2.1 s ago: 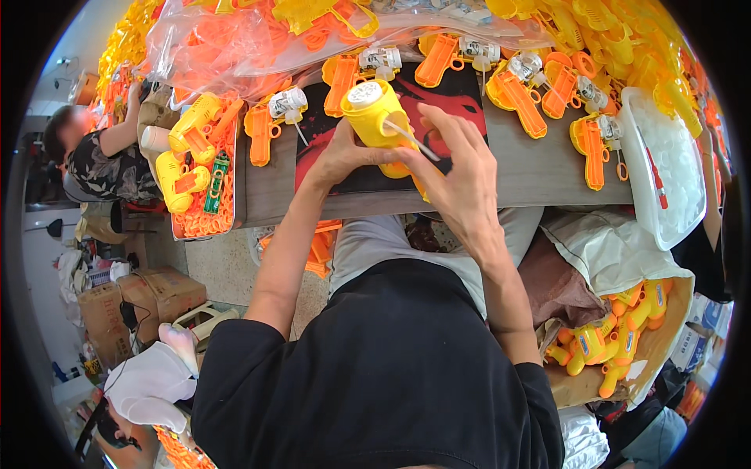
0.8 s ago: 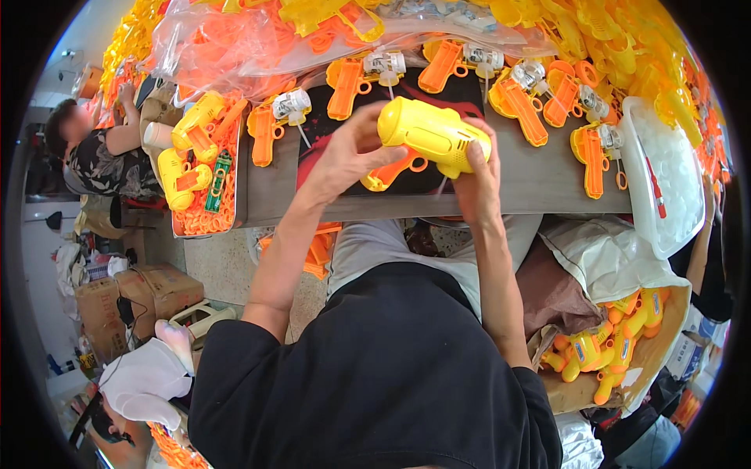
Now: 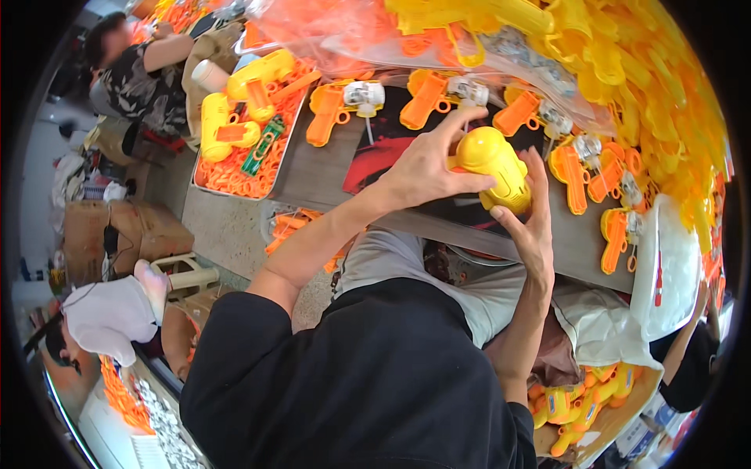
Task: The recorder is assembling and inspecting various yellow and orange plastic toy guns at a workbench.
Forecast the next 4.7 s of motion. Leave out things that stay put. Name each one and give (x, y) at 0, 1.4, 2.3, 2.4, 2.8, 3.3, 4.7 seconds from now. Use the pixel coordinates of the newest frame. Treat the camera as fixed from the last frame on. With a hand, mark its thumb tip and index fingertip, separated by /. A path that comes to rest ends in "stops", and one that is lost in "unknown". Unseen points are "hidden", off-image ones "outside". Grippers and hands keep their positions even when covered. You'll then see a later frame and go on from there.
yellow toy gun with orange grip: (495, 170) (334, 117) stops
toy gun body with orange grip and white motor: (340, 101) (391, 149) (430, 172) (430, 172) (434, 168) (440, 199) (435, 201)
yellow toy gun shell half: hidden hidden (400, 46) (385, 89) (411, 229) (450, 182) (452, 190)
yellow toy gun shell half: hidden (422, 12) (425, 99) (420, 107) stops
left hand: (489, 189)/(486, 132) (394, 174)/(405, 117) (421, 80)/(405, 29) (392, 117)/(394, 63) (402, 242)/(431, 206) (433, 206)/(465, 160) (433, 207)/(468, 169)
right hand: (490, 205)/(521, 150) (449, 67)/(480, 48) (491, 155)/(474, 146) (507, 185)/(497, 171) (473, 200)/(478, 154) (482, 217)/(496, 166) (471, 216)/(487, 168)

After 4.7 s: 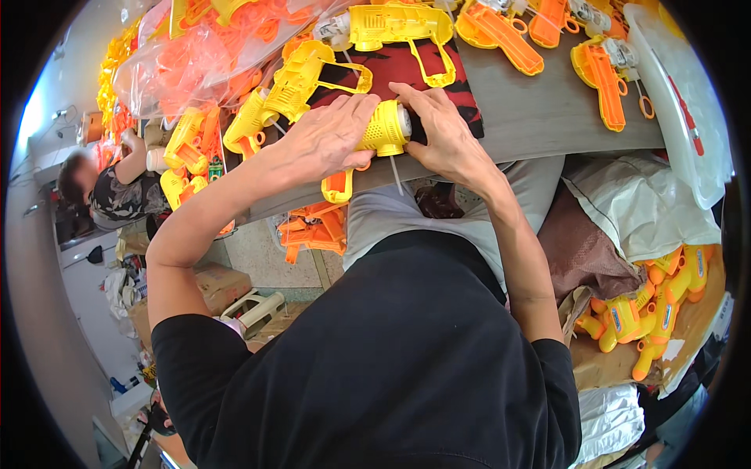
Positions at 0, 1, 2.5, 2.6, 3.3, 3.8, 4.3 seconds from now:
toy gun body with orange grip and white motor: (358, 150) (357, 151) (345, 128) (348, 128) (356, 127) stops
yellow toy gun shell half: (373, 129) (373, 130) (363, 109) (365, 110) (370, 111) stops
left hand: (366, 155)/(375, 100) (369, 155)/(385, 101) (336, 131)/(316, 78) (349, 141)/(334, 81) (351, 137)/(314, 96) (351, 142)/(318, 99) (348, 141)/(327, 87)
right hand: (414, 142)/(393, 85) (414, 142)/(395, 90) (400, 142)/(405, 94) (398, 142)/(403, 95) (398, 145)/(411, 96) (398, 146)/(410, 97) (399, 156)/(412, 106)

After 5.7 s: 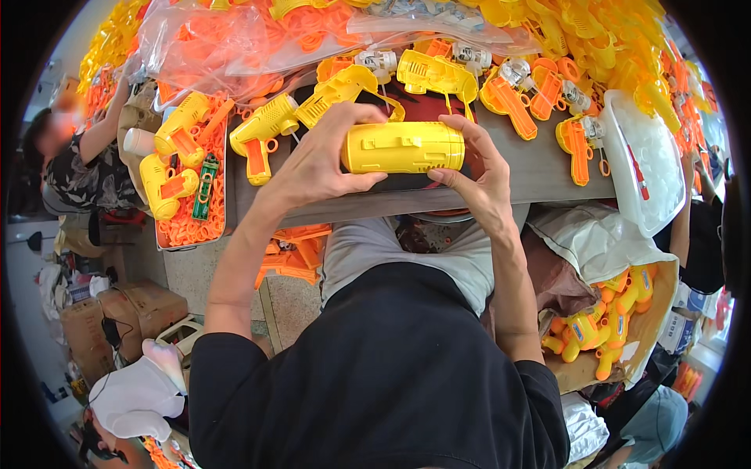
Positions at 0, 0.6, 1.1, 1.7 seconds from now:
toy gun body with orange grip and white motor: (402, 152) (429, 140) (433, 135) (432, 134)
yellow toy gun shell half: (405, 141) (435, 132) (437, 125) (437, 125)
left hand: (383, 181)/(388, 114) (439, 166)/(460, 99) (435, 164)/(450, 98) (436, 162)/(450, 99)
right hand: (430, 173)/(443, 120) (444, 147)/(466, 127) (442, 131)/(464, 135) (438, 132)/(463, 135)

